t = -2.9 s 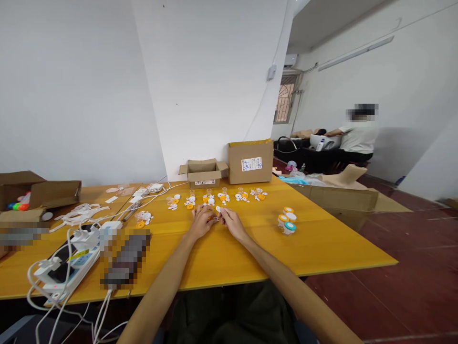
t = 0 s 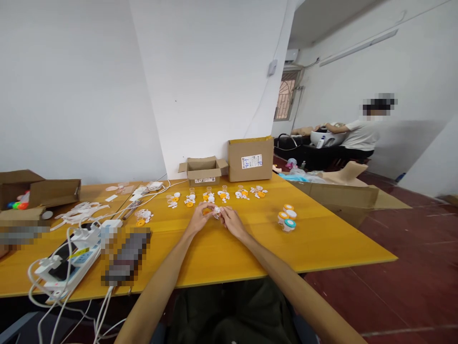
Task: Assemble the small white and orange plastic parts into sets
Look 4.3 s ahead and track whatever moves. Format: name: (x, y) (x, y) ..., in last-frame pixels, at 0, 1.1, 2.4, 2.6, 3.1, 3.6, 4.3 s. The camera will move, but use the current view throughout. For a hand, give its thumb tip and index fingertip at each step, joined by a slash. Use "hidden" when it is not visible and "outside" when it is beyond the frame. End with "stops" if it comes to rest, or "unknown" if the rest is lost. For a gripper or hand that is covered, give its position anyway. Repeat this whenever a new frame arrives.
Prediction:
left hand: (216, 212)/(217, 209) (217, 221)/(219, 219) (209, 215)/(213, 212) stops
right hand: (218, 206)/(218, 220) (222, 217)/(221, 219) (214, 218)/(209, 213) (213, 217)/(209, 213) (216, 215)/(215, 215) stops

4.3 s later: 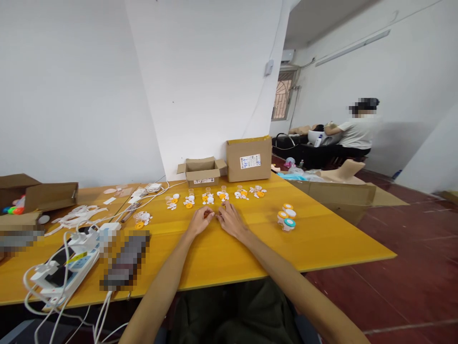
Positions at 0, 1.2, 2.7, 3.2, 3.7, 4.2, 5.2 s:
left hand: (213, 214)/(214, 216) (204, 205)/(206, 213) (214, 220)/(215, 216) (213, 218)/(214, 215) (207, 206)/(207, 215) (212, 215)/(213, 217) (205, 220)/(207, 219)
right hand: (217, 215)/(216, 215) (205, 223)/(204, 218) (212, 221)/(209, 219) (211, 222)/(209, 218) (207, 225)/(209, 217) (205, 236)/(206, 230) (212, 229)/(210, 230)

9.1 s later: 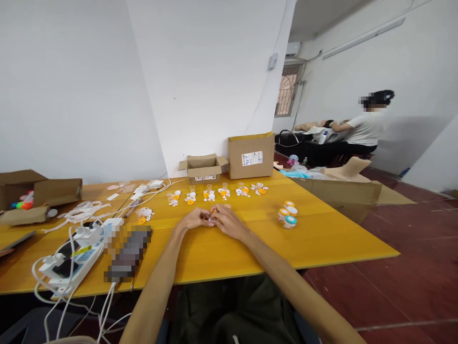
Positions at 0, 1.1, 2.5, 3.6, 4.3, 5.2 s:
left hand: (216, 227)/(211, 225) (212, 220)/(211, 214) (214, 223)/(213, 216) (214, 229)/(210, 225) (214, 227)/(211, 223) (208, 222)/(209, 215)

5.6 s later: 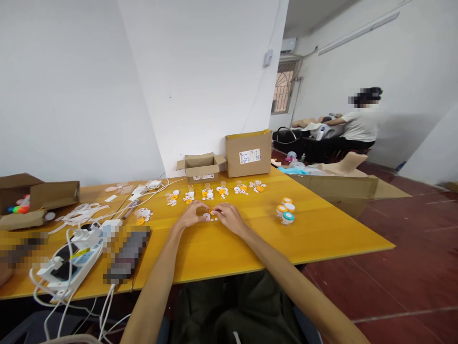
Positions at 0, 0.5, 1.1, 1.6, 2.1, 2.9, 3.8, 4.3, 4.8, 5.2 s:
orange plastic disc: hidden hidden hidden (214, 210) (214, 210) (214, 210) (214, 210) (211, 211) (207, 212) (199, 213)
round white plastic housing: (207, 217) (207, 217) (206, 216) (205, 216) (207, 217) (206, 217) (208, 220) (207, 220) (205, 220) (198, 220)
left hand: (209, 220)/(209, 212) (216, 215)/(213, 216) (214, 216)/(213, 217) (211, 218)/(213, 217) (211, 220)/(213, 218) (211, 219)/(214, 217) (212, 212)/(211, 215) (200, 197)/(201, 202) (202, 198)/(202, 204) (198, 197)/(198, 204)
right hand: (212, 212)/(210, 215) (212, 213)/(210, 216) (214, 214)/(212, 217) (215, 213)/(215, 217) (215, 214)/(214, 218) (223, 202)/(220, 205) (214, 207)/(211, 210) (204, 221)/(205, 212) (200, 225)/(202, 214) (192, 226)/(194, 216)

